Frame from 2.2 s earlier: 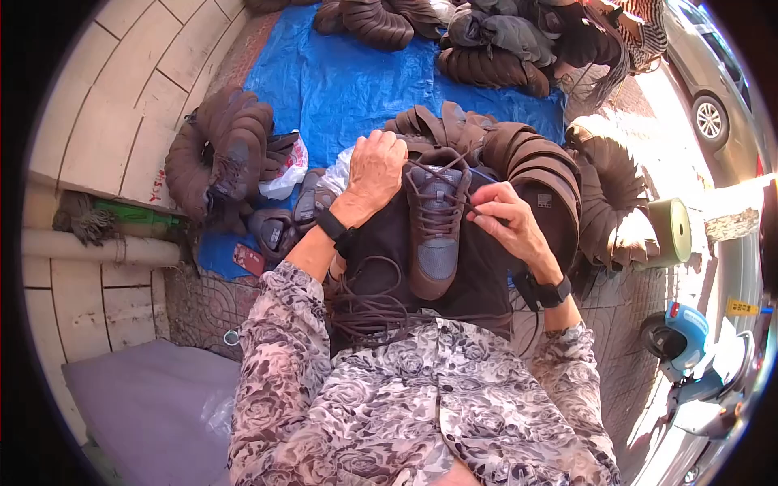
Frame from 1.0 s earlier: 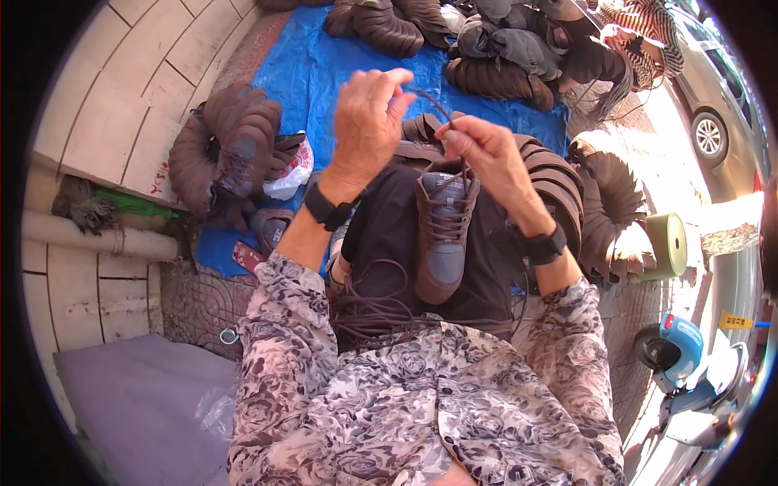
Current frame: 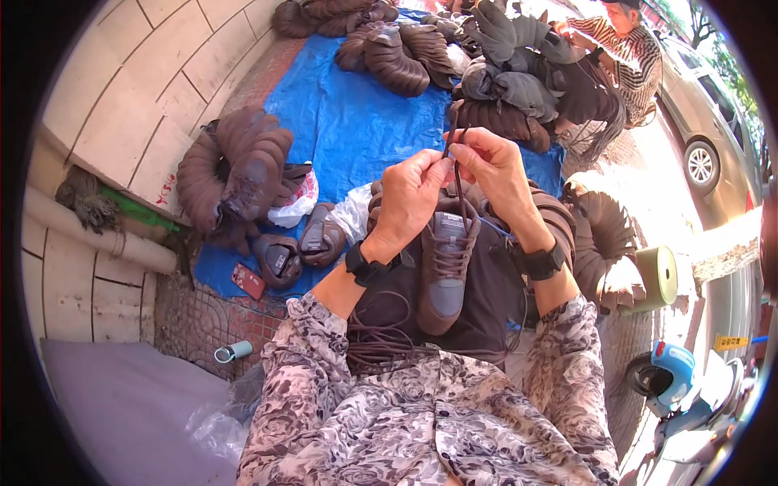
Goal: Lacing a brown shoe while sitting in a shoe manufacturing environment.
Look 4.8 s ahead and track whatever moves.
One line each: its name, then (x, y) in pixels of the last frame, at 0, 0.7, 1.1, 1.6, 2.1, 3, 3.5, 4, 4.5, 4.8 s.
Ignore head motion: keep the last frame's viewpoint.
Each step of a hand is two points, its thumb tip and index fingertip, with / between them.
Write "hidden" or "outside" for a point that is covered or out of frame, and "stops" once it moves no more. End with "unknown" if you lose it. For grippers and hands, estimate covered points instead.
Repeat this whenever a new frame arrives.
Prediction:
brown shoelace: (457, 176) (481, 181) (487, 181) (475, 214) (454, 223) (460, 216) (454, 226) (450, 224) (453, 224) (458, 224)
left hand: (447, 160)/(451, 162) (470, 271)/(483, 258) (457, 218)/(484, 211) (452, 205)/(452, 202) (458, 217)/(466, 217) (459, 226)/(465, 224) (454, 219)/(455, 217) (451, 219)/(451, 214) (454, 224)/(456, 218) (454, 225)/(455, 219)
right hand: (452, 147)/(445, 140) (491, 141)/(490, 144) (497, 149)/(495, 144) (491, 192)/(494, 204) (458, 239)/(455, 233) (468, 220)/(464, 206) (457, 222)/(463, 216) (458, 219)/(452, 219) (460, 221)/(457, 224) (466, 213)/(463, 216)

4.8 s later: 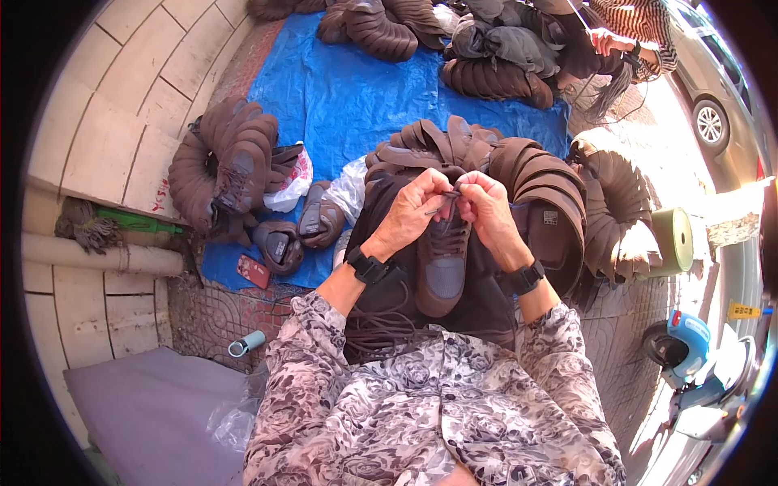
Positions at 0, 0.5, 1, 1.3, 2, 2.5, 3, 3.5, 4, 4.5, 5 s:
brown and gray shoe upper: (442, 249) (442, 249) (442, 249) (443, 249) (435, 229) (495, 258) (542, 253) (543, 261) (540, 260) (568, 244) (563, 231)
brown shoelace: (452, 197) (461, 192) (468, 183) (465, 185) (451, 208) hidden hidden hidden hidden hidden hidden
brown and gray shoe upper: hidden hidden hidden hidden hidden (427, 247) (427, 247) (433, 243) (427, 249) (441, 247) (440, 238)
strung bundle of brown shoe uppers: (511, 159) (511, 159) (511, 159) (511, 159) (511, 159) (551, 182) (552, 165) (532, 166) (523, 165) (540, 163) (526, 158)
left hand: (448, 198)/(449, 192) (447, 204)/(456, 195) (469, 192)/(465, 187) (463, 196)/(460, 185) (395, 193)/(401, 179) (529, 175)/(513, 144) (514, 191)/(505, 174) (458, 184)/(460, 172) (437, 210)/(444, 191) (453, 195)/(460, 182) (459, 183)/(458, 170)
right hand: (461, 184)/(458, 188) (473, 181)/(471, 181) (474, 185)/(471, 184) (472, 178)/(469, 178) (454, 157)/(457, 171) (523, 266)/(531, 268) (577, 245)/(570, 247) (557, 251)/(559, 239) (551, 248)/(556, 237) (569, 202)/(575, 202) (565, 186)/(570, 188)

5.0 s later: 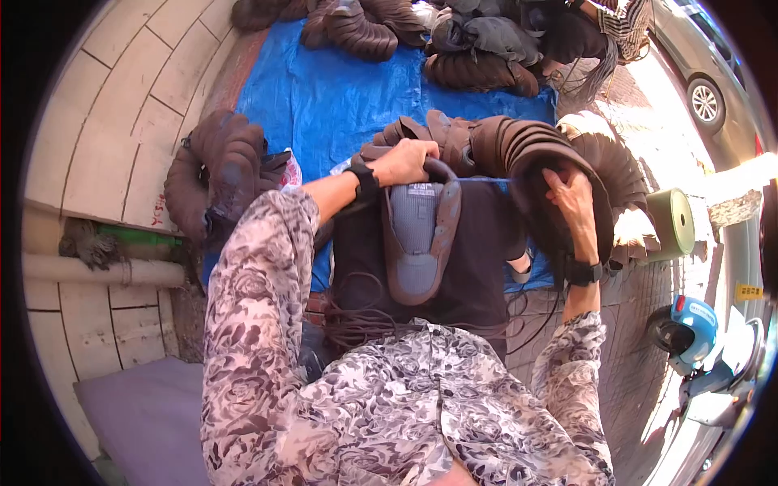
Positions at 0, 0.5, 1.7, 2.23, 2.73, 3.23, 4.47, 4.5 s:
brown and gray shoe upper: (547, 216) (537, 245) stops
brown shoelace: hidden hidden hidden (421, 312) (445, 294) (476, 266) (434, 246) (434, 246)
left hand: (435, 175)/(434, 162) (404, 175)/(399, 164) (403, 205)/(394, 185) (421, 251)/(423, 243) (338, 324)/(346, 329) (320, 306)/(324, 311) (416, 258)/(423, 244) (416, 259)/(424, 243)
right hand: (545, 169)/(553, 172) (460, 210)/(464, 187) (459, 248)/(457, 238) (455, 319)/(458, 310) (579, 255)/(578, 257) (676, 217)/(675, 210) (450, 249)/(449, 241) (449, 249)/(448, 241)

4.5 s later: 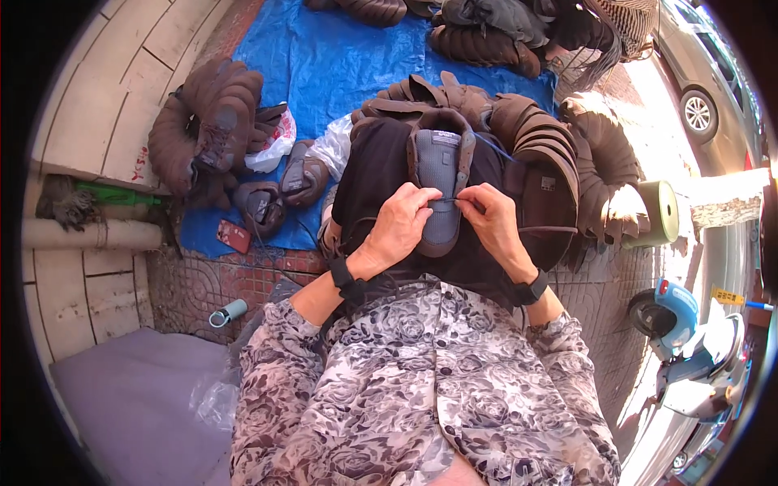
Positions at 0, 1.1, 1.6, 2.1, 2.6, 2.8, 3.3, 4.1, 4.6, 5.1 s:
brown shoelace: (447, 200) (440, 207) (437, 210) (428, 210) (428, 208) (428, 208) (398, 205) (437, 200) (437, 193) (436, 194)
left hand: (429, 212)/(439, 196) (426, 226)/(434, 203) (424, 228)/(440, 204) (421, 222)/(426, 205) (427, 212)/(428, 200) (427, 209)/(426, 201) (212, 200)/(209, 194) (209, 234)/(209, 238) (172, 293)/(174, 290) (120, 310)/(118, 305)
right hand: (462, 205)/(461, 197) (457, 210)/(457, 204) (457, 212)/(457, 205) (448, 206)/(449, 200) (446, 209)/(448, 202) (447, 207)/(450, 201) (455, 211)/(459, 224) (656, 284)/(655, 290) (620, 160)/(615, 165) (682, 296)/(680, 292)

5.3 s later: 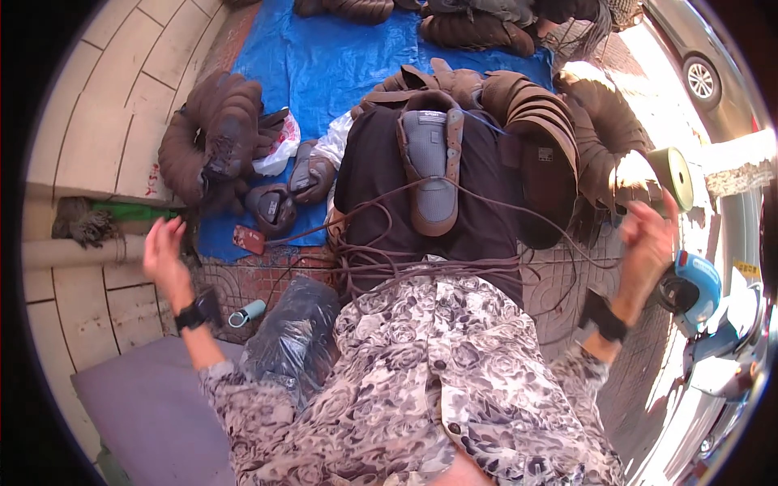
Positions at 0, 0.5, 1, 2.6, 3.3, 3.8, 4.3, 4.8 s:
brown shoelace: (434, 179) (456, 181) (457, 180) (434, 151) (427, 174) (420, 165) (411, 173) (423, 187)
left hand: (162, 228)/(162, 217) (440, 145)/(442, 150) (456, 163)/(452, 168) (394, 113)/(392, 111) (419, 156)/(405, 159) (408, 161)/(409, 163) (403, 189)/(404, 182) (420, 189)/(422, 191)
right hand: (648, 212)/(652, 196) (464, 182)/(464, 180) (464, 182)/(466, 182) (460, 186)/(462, 167) (438, 165)/(432, 161) (442, 171)/(431, 176) (440, 165)/(423, 170) (438, 173)/(429, 178)

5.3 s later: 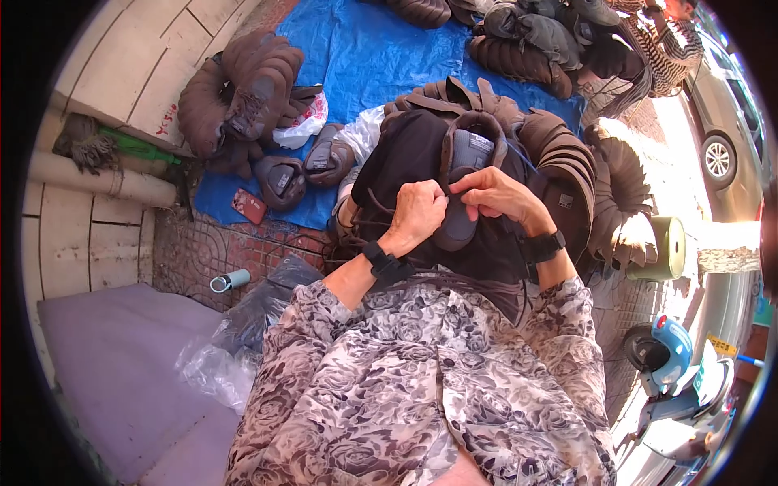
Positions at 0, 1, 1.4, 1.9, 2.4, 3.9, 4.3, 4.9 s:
brown shoelace: (447, 194) (454, 186) (447, 191) (439, 194) (477, 116) (466, 100) (472, 100) (464, 100)
left hand: (446, 192)/(440, 196) (438, 209)/(447, 185) (438, 207)/(439, 190) (437, 204)/(430, 191) (475, 151)/(475, 140) (470, 45)/(477, 43) (472, 44)/(477, 43) (469, 57)/(477, 56)
right hand: (466, 198)/(451, 195) (464, 184)/(461, 177) (454, 194)/(453, 190) (449, 200)/(449, 197) (519, 88)/(520, 87) (490, 50)/(483, 53) (477, 50)/(468, 54) (476, 65)/(470, 71)

